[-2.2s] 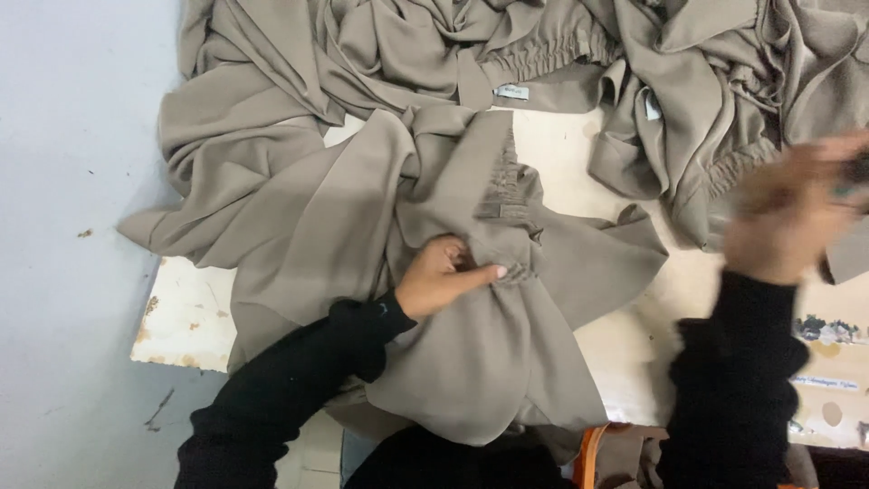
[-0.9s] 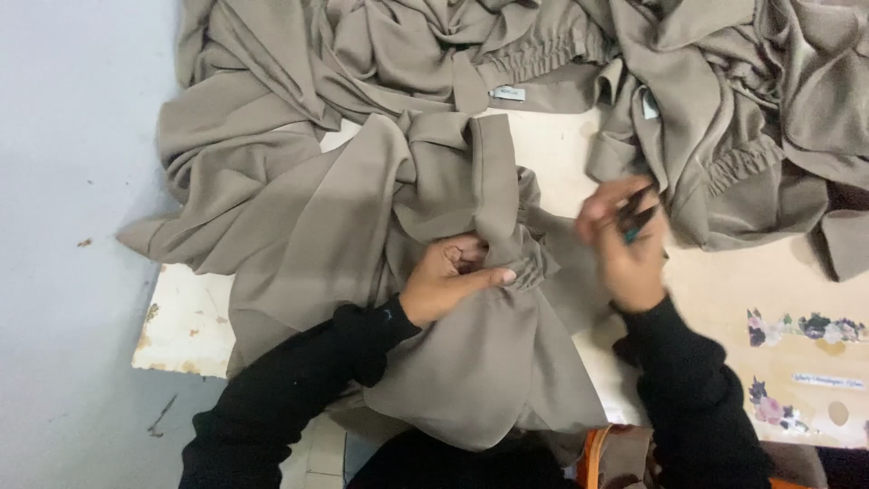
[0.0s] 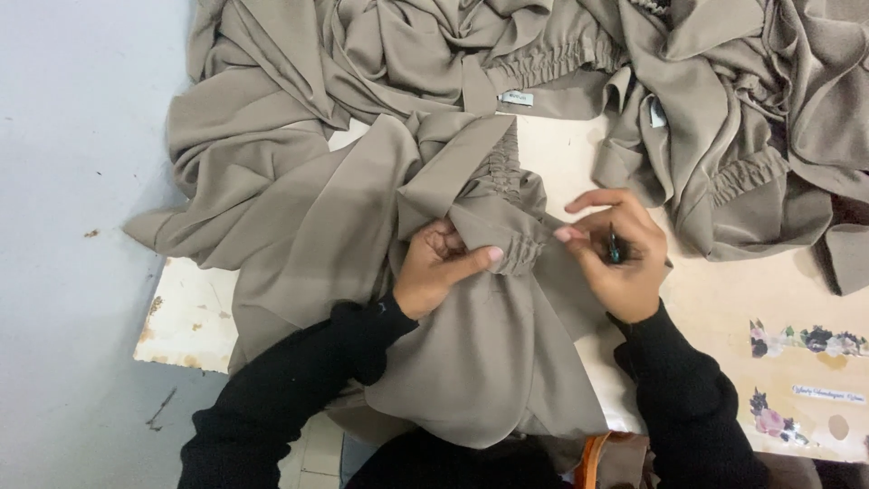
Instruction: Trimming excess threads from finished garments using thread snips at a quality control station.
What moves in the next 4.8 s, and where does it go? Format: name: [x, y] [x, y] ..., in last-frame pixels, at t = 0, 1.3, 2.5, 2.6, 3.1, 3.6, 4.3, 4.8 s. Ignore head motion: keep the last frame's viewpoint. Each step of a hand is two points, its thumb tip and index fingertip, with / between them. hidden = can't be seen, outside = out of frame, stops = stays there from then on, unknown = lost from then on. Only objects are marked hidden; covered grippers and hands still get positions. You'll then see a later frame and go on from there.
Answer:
taupe elastic-waist trousers: [468, 312] [470, 312] [463, 308] [467, 308] [450, 312] [438, 309] [453, 308] [450, 297]
black and teal thread snips: [614, 247] [546, 248] [594, 253] [558, 256] [562, 232] [590, 151] [678, 196] [602, 215]
left hand: [498, 249]/[480, 234] [488, 237]/[479, 223] [474, 233]/[479, 210] [477, 238]/[478, 207] [431, 197]/[407, 156] [421, 191]/[435, 191] [459, 222]/[467, 244] [485, 222]/[486, 158]
right hand: [556, 227]/[569, 235] [531, 247]/[544, 239] [529, 247]/[557, 194] [519, 252]/[536, 214] [518, 225]/[536, 180] [555, 162]/[557, 131] [652, 186]/[654, 202] [573, 202]/[572, 212]

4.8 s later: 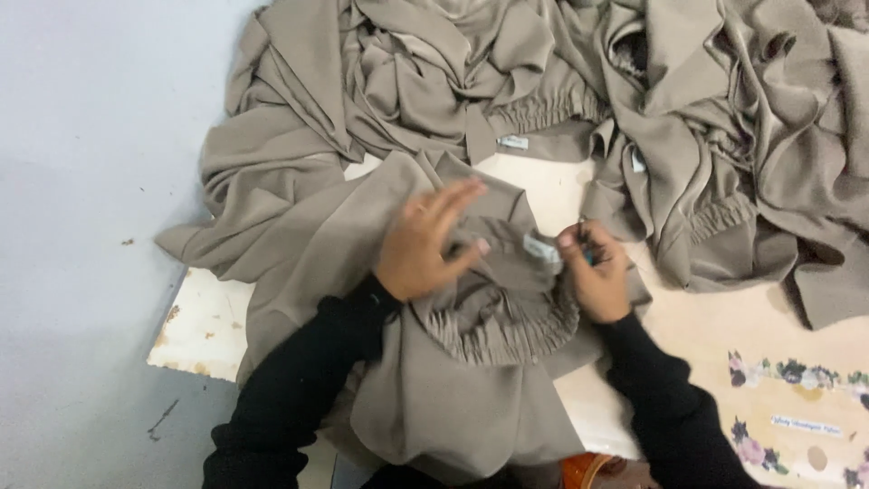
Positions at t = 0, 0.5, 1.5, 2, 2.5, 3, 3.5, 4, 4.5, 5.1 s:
taupe elastic-waist trousers: [448, 319] [453, 348] [448, 338] [451, 334] [449, 332] [452, 337] [451, 340] stops
black and teal thread snips: [587, 247] [585, 247] [544, 304] [540, 307] [531, 265] [516, 265] [521, 270] [540, 285] [540, 282] [533, 281]
left hand: [481, 248]/[484, 192] [505, 289]/[498, 260] [500, 266]/[491, 265] [482, 254]/[488, 263] [484, 255]/[483, 261] [485, 261]/[483, 266] [487, 269]/[492, 266] [496, 286]/[493, 275] [502, 290]/[496, 283] [492, 281]/[481, 288]
right hand: [561, 235]/[560, 245] [559, 235]/[553, 248] [526, 274]/[520, 259] [514, 300]/[511, 289] [522, 270]/[528, 259] [523, 269]/[523, 265] [518, 271]/[524, 267] [503, 285]/[508, 267] [518, 272]/[515, 275] [509, 290]/[520, 260]

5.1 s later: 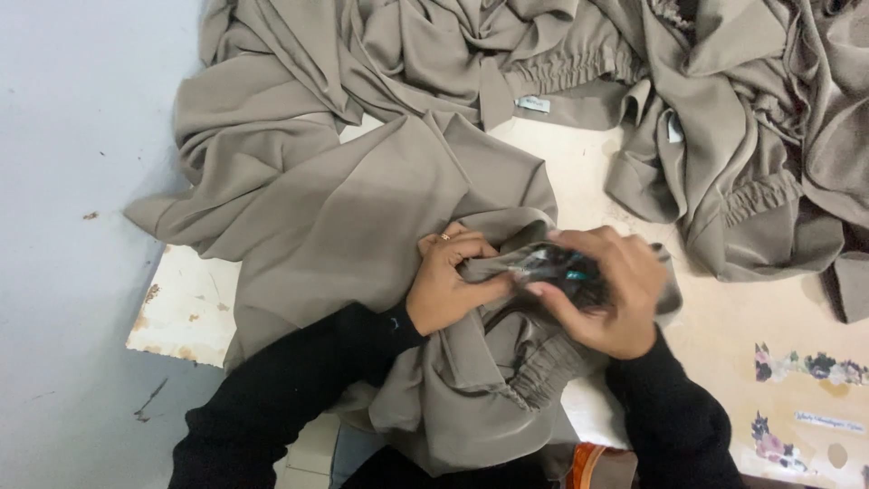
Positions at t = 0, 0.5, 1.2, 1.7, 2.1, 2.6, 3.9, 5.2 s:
taupe elastic-waist trousers: [464, 340] [465, 340] [459, 335] [456, 328] [461, 339] [455, 331] [457, 325] [453, 317]
black and teal thread snips: [559, 270] [529, 269] [562, 295] [577, 306] [509, 310] [533, 254] [545, 245] [543, 305]
left hand: [511, 268]/[498, 276] [514, 270]/[503, 277] [504, 251]/[500, 261] [491, 230]/[494, 247] [496, 239]/[501, 259] [495, 229]/[502, 248] [470, 215]/[483, 236] [483, 223]/[495, 222]
right hand: [531, 279]/[545, 245] [523, 273]/[543, 263] [541, 291]/[539, 261] [547, 296]/[530, 289] [514, 276]/[513, 264] [525, 265]/[533, 246] [540, 250]/[547, 240] [531, 282]/[525, 261]

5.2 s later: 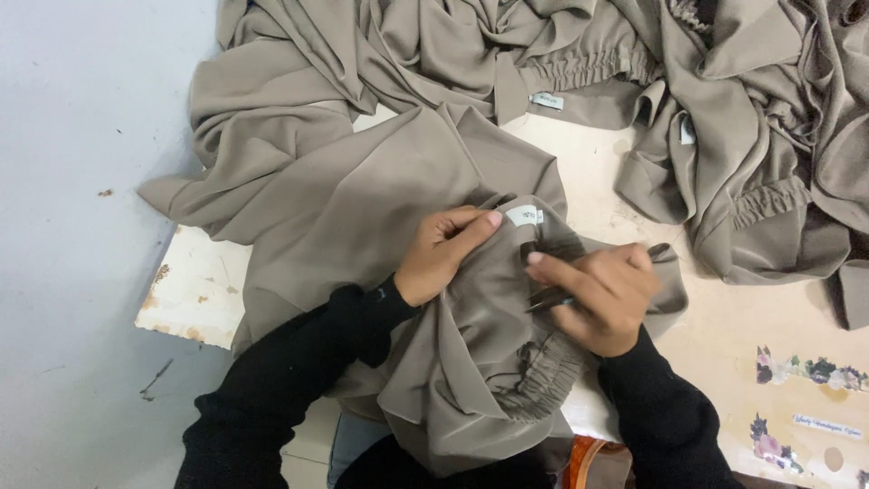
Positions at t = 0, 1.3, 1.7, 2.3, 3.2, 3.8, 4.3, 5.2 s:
taupe elastic-waist trousers: [462, 310] [450, 306] [447, 292] [468, 308] [473, 311] [464, 301] [438, 292] [466, 307]
black and teal thread snips: [554, 300] hidden [849, 273] [638, 250] [617, 282] [684, 252] [866, 247] [556, 254]
left hand: [496, 217]/[507, 217] [488, 203]/[503, 203] [450, 177]/[470, 181] [516, 249]/[509, 215] [516, 264]/[507, 224] [487, 213]/[471, 205] [427, 175]/[411, 160] [505, 240]/[467, 197]

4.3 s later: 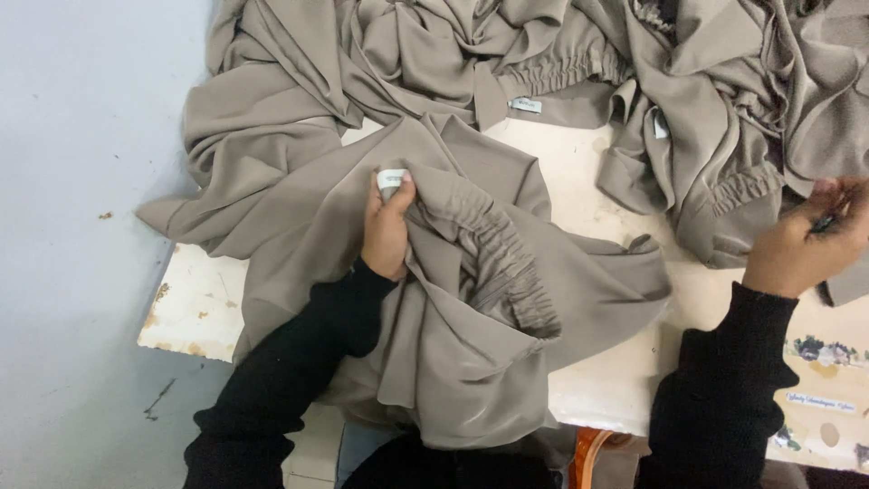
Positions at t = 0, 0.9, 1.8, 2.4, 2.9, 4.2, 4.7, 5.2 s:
taupe elastic-waist trousers: [428, 292] [455, 304] [458, 306] [452, 302] [452, 303] [453, 299] [454, 300] [457, 307]
black and teal thread snips: [828, 221] [535, 245] [552, 243] [535, 255] [535, 253] [521, 264] [520, 261] [559, 256]
left hand: [411, 180]/[396, 167] [488, 236]/[450, 199] [498, 252]/[464, 212] [486, 235]/[444, 197] [482, 231]/[444, 197] [474, 215]/[430, 194] [473, 220]/[436, 194] [503, 259]/[486, 217]
right hand: [829, 200]/[817, 195] [522, 248]/[527, 237] [523, 245]/[530, 228] [523, 258]/[529, 247] [522, 253]/[530, 246] [503, 265]/[505, 246] [505, 260]/[507, 244] [517, 256]/[526, 238]

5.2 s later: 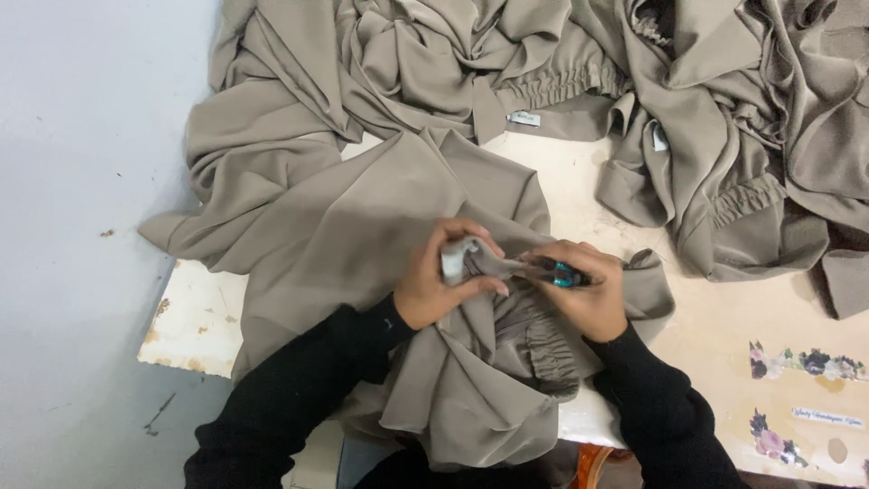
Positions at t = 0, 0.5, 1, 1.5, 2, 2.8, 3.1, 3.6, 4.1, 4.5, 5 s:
black and teal thread snips: [557, 272] [565, 271] [539, 275] [561, 304] [537, 270] [524, 272] [524, 272] [514, 271] [515, 272] [517, 269] [543, 285]
left hand: [500, 274]/[483, 233] [480, 274]/[458, 305] [474, 269]/[462, 307] [468, 250]/[458, 295] [467, 245]/[458, 281] [471, 249]/[462, 285] [472, 247]/[462, 284] [475, 250]/[461, 276] [469, 248]/[465, 271] [467, 249]/[464, 273] [477, 249]/[466, 269]
right hand: [514, 271]/[523, 253] [538, 279]/[545, 256] [514, 280]/[507, 263] [538, 300]/[526, 301] [533, 279]/[535, 261] [523, 278]/[524, 266] [523, 273]/[523, 265] [526, 273]/[523, 267] [526, 269]/[523, 264] [525, 269]/[525, 261] [500, 278]/[519, 230]

